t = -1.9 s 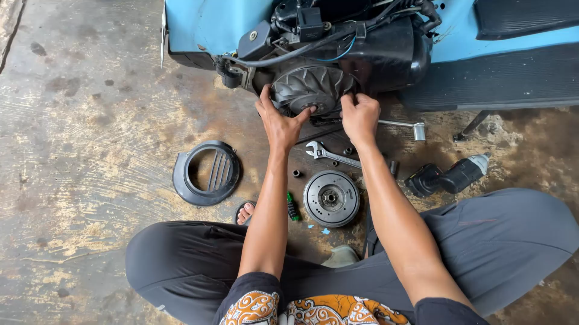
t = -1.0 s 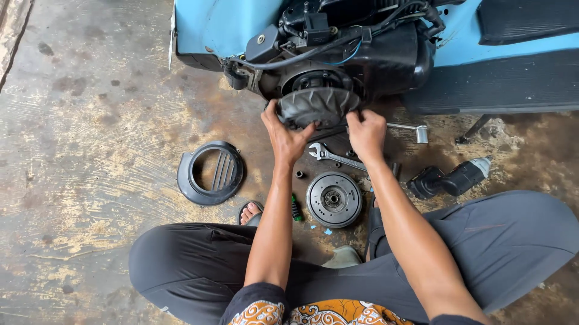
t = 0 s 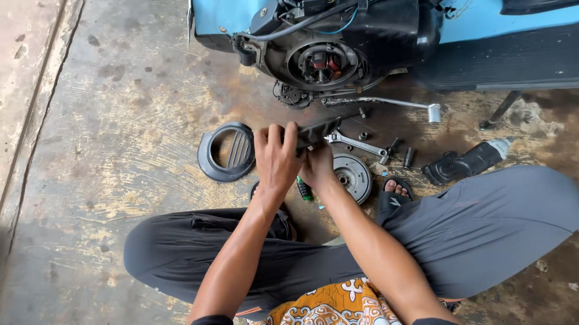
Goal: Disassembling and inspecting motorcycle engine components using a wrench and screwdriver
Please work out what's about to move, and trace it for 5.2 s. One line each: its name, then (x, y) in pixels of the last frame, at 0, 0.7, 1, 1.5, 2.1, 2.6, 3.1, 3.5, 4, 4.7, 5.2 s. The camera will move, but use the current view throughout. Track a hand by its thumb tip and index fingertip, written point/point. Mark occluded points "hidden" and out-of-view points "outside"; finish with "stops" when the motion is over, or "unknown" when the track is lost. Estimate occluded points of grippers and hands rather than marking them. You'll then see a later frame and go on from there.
finned fan flywheel: (317, 132) (313, 136) (303, 133) (284, 130) (287, 139) (285, 139) (288, 144) (290, 144) (293, 144) (291, 138) (291, 129)
left hand: (301, 152)/(293, 124) (308, 163)/(308, 141) (299, 153)/(280, 133) (279, 143)/(258, 131) (273, 134)/(260, 132) (270, 135)/(262, 134) (271, 128)/(266, 134) (273, 129)/(269, 135) (264, 129)/(268, 138) (258, 125)/(264, 134) (276, 123)/(271, 127)
right hand: (314, 136)/(311, 141) (335, 144)/(330, 151) (339, 153)/(334, 162) (312, 132)/(307, 144) (321, 129)/(318, 143) (324, 130)/(320, 145) (329, 136)/(325, 147) (331, 138)/(328, 148) (331, 137)/(327, 148) (331, 132)/(329, 144) (322, 135)/(313, 142)

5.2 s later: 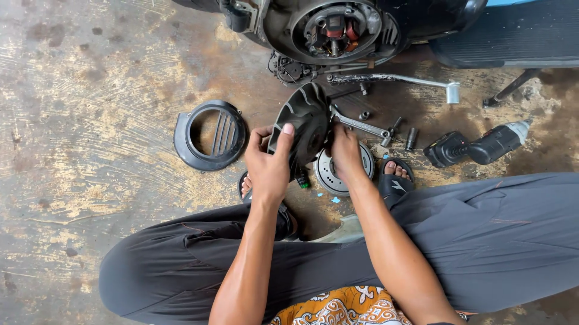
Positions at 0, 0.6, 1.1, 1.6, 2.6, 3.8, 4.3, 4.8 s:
finned fan flywheel: (303, 126) (316, 142) (338, 145) (340, 149) (339, 158) (367, 165) (364, 157) (356, 154)
left hand: (294, 128)/(284, 129) (346, 174)/(326, 155) (319, 144)/(315, 135) (286, 130)/(293, 119) (293, 136)/(304, 118) (337, 172)/(322, 116) (336, 170)/(320, 112) (330, 153)/(307, 110)
right hand: (336, 128)/(324, 135) (332, 123)/(312, 132) (334, 130)/(317, 138) (347, 150)/(334, 155) (355, 170)/(342, 174) (359, 180)/(349, 184) stops

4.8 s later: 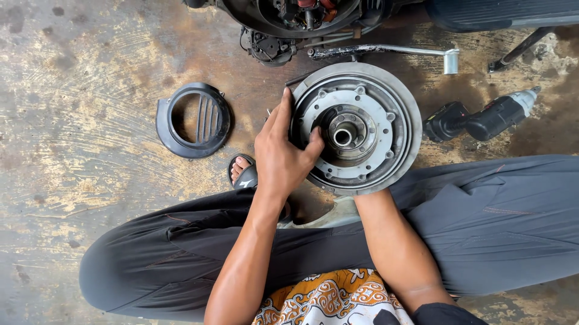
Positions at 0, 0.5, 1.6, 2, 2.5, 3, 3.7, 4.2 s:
finned fan flywheel: (353, 129) (348, 125) (353, 128) (351, 130) (346, 122) (326, 117) (231, 102) (230, 95)
left hand: (318, 134)/(288, 87) (277, 116)/(284, 94) (266, 116)/(225, 83) (287, 117)/(303, 113) (317, 122)/(300, 106) (300, 120)/(285, 112) (220, 107)/(196, 110) (217, 101)/(213, 104)
right hand: (361, 154)/(352, 157) (365, 155)/(356, 158) (368, 151)/(361, 155) (370, 151)/(363, 155) (365, 152)/(360, 157) (338, 119)/(335, 125) (262, 93)/(265, 98) (263, 83)/(265, 86)

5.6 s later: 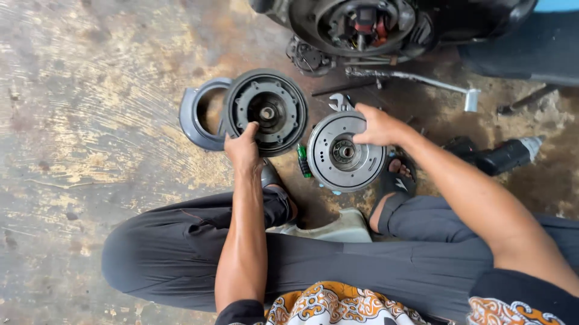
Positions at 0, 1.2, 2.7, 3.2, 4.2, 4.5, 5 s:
finned fan flywheel: (265, 113) (255, 84) (255, 48) (244, 50) stops
flat silver flywheel with drilled holes: (346, 152) (338, 130) (334, 126) (347, 130) (372, 144) (365, 140) (319, 126)
left hand: (255, 120)/(243, 120) (244, 81)/(228, 94) (262, 68)/(252, 71) (296, 92)/(310, 102) (325, 124)/(334, 117) (333, 124)/(330, 111) (293, 115)/(289, 113)
right hand: (354, 143)/(353, 118) (353, 125)/(375, 104) (349, 124)/(364, 114) (355, 127)/(377, 113) (384, 137)/(397, 125) (379, 132)/(388, 117) (448, 98)/(477, 98)

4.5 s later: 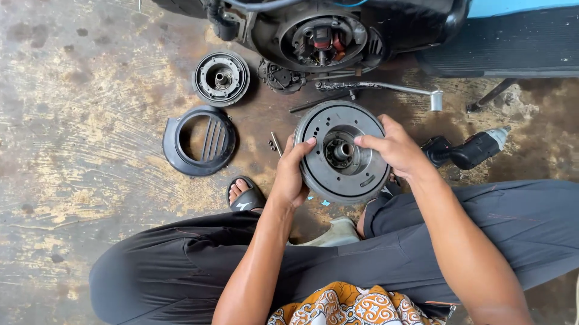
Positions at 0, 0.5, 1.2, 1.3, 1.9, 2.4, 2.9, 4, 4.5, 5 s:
flat silver flywheel with drilled holes: (342, 152) (299, 144) (296, 139) (294, 140) (296, 137) (291, 136) (294, 138) (294, 141) (295, 140) (289, 136)
chrome kick-start lever: (382, 86) (378, 88) (375, 93) (375, 95) (375, 88) (365, 91) (370, 93) (373, 91) (373, 95) (368, 92)
left hand: (309, 140)/(306, 128) (270, 135)/(267, 134) (268, 132)/(263, 132) (265, 134)/(260, 133) (269, 129)/(263, 131) (270, 130)/(261, 129) (266, 130)/(261, 133) (270, 133)/(262, 133) (271, 132)/(264, 134) (266, 126)/(258, 128)
right hand: (355, 142)/(362, 127) (418, 103)/(445, 100) (412, 117)/(420, 116) (414, 115)/(431, 113) (412, 111)/(418, 110) (403, 117)/(411, 115) (404, 115)/(413, 113) (416, 115)/(424, 112) (413, 119)/(430, 113) (366, 90)/(374, 79)

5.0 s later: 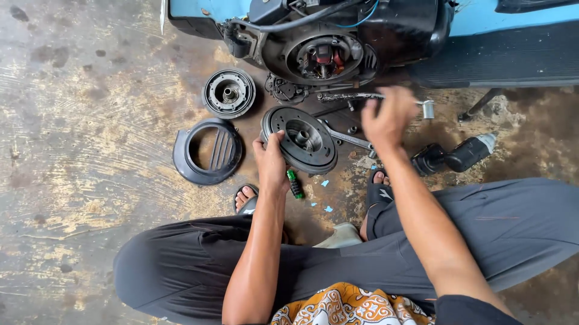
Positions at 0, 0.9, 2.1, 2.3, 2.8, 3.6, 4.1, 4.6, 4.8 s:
flat silver flywheel with drilled holes: (299, 140) (287, 147) (286, 145) (285, 146) (285, 146) (339, 173) (336, 176) stops
left hand: (279, 131)/(270, 134) (269, 140)/(260, 141) (267, 142)/(261, 139) (265, 142)/(260, 141) (271, 139)/(262, 137) (325, 179)/(311, 175) (322, 181)/(310, 179) (289, 178)/(274, 180) (289, 176)/(275, 179)
right hand: (370, 98)/(377, 87) (322, 78)/(325, 71) (325, 80)/(327, 66) (326, 80)/(328, 67) (292, 144)/(294, 142) (348, 166)/(360, 154) (348, 169)/(359, 159) (340, 161)/(347, 150) (324, 161)/(327, 156)

